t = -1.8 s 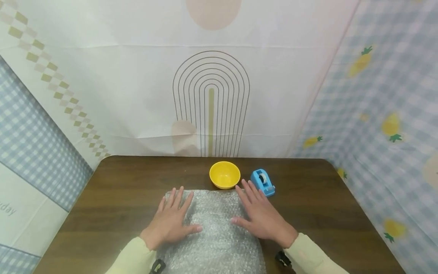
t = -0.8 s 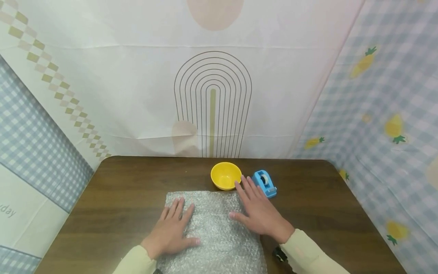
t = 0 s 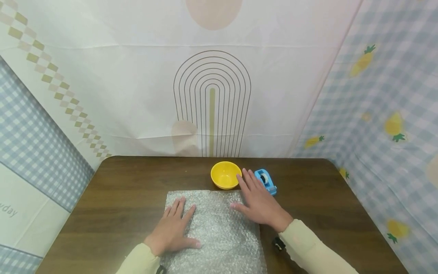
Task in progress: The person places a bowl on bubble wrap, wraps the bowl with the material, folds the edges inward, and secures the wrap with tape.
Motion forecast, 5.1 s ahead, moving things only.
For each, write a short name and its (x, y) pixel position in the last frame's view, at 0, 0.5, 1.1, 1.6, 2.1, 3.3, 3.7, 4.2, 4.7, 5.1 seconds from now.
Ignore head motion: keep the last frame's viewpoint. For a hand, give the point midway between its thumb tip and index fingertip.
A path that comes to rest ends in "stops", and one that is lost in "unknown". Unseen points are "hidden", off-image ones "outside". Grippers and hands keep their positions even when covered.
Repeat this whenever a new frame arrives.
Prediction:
right hand: (236, 189) (233, 180) (230, 174) (228, 174) (225, 175) (224, 175) (223, 176) (224, 174) (224, 171) (226, 168)

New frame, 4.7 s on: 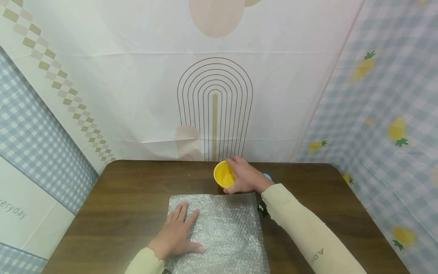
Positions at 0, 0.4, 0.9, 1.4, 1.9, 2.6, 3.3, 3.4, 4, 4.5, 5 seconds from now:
yellow bowl: (228, 175) (229, 172) (229, 173) (229, 177) (228, 183) (225, 194) (222, 204) (222, 206) (221, 212) (220, 214) (221, 218)
right hand: (226, 175) (228, 172) (229, 173) (228, 177) (228, 183) (225, 195) (222, 205) (221, 206) (220, 212) (219, 215) (219, 219)

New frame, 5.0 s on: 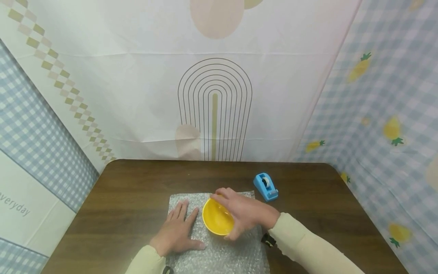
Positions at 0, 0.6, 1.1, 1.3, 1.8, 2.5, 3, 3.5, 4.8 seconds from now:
yellow bowl: (220, 216) (221, 222) (221, 225) stops
right hand: (219, 217) (218, 223) (218, 226) (218, 228) (218, 229) (219, 229) (217, 231) (223, 231) (240, 228)

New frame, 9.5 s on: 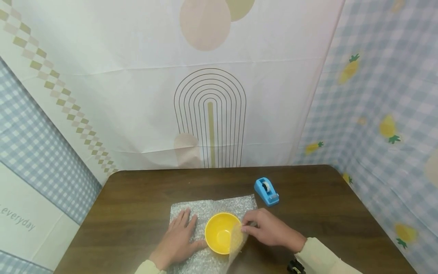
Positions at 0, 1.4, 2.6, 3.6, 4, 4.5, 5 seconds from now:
left hand: (204, 229) (232, 232) (225, 230) (225, 233) unknown
right hand: (241, 230) (239, 229) (249, 225) (251, 206) (253, 205) (253, 208) (245, 207)

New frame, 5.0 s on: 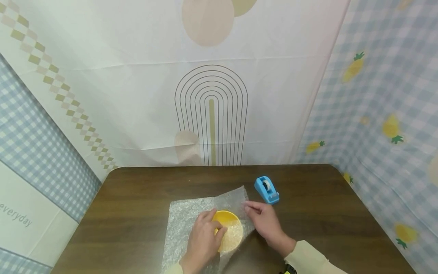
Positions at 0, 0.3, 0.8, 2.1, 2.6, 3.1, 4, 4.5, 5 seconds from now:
clear bubble wrap sheet: (216, 236) (215, 236) (215, 236) (214, 236) (207, 236) stops
left hand: (225, 229) (225, 228) (223, 229) (222, 232) (186, 202) (171, 203) (177, 198) (181, 194) (190, 196)
right hand: (245, 206) (238, 213) (231, 230) (228, 241) stops

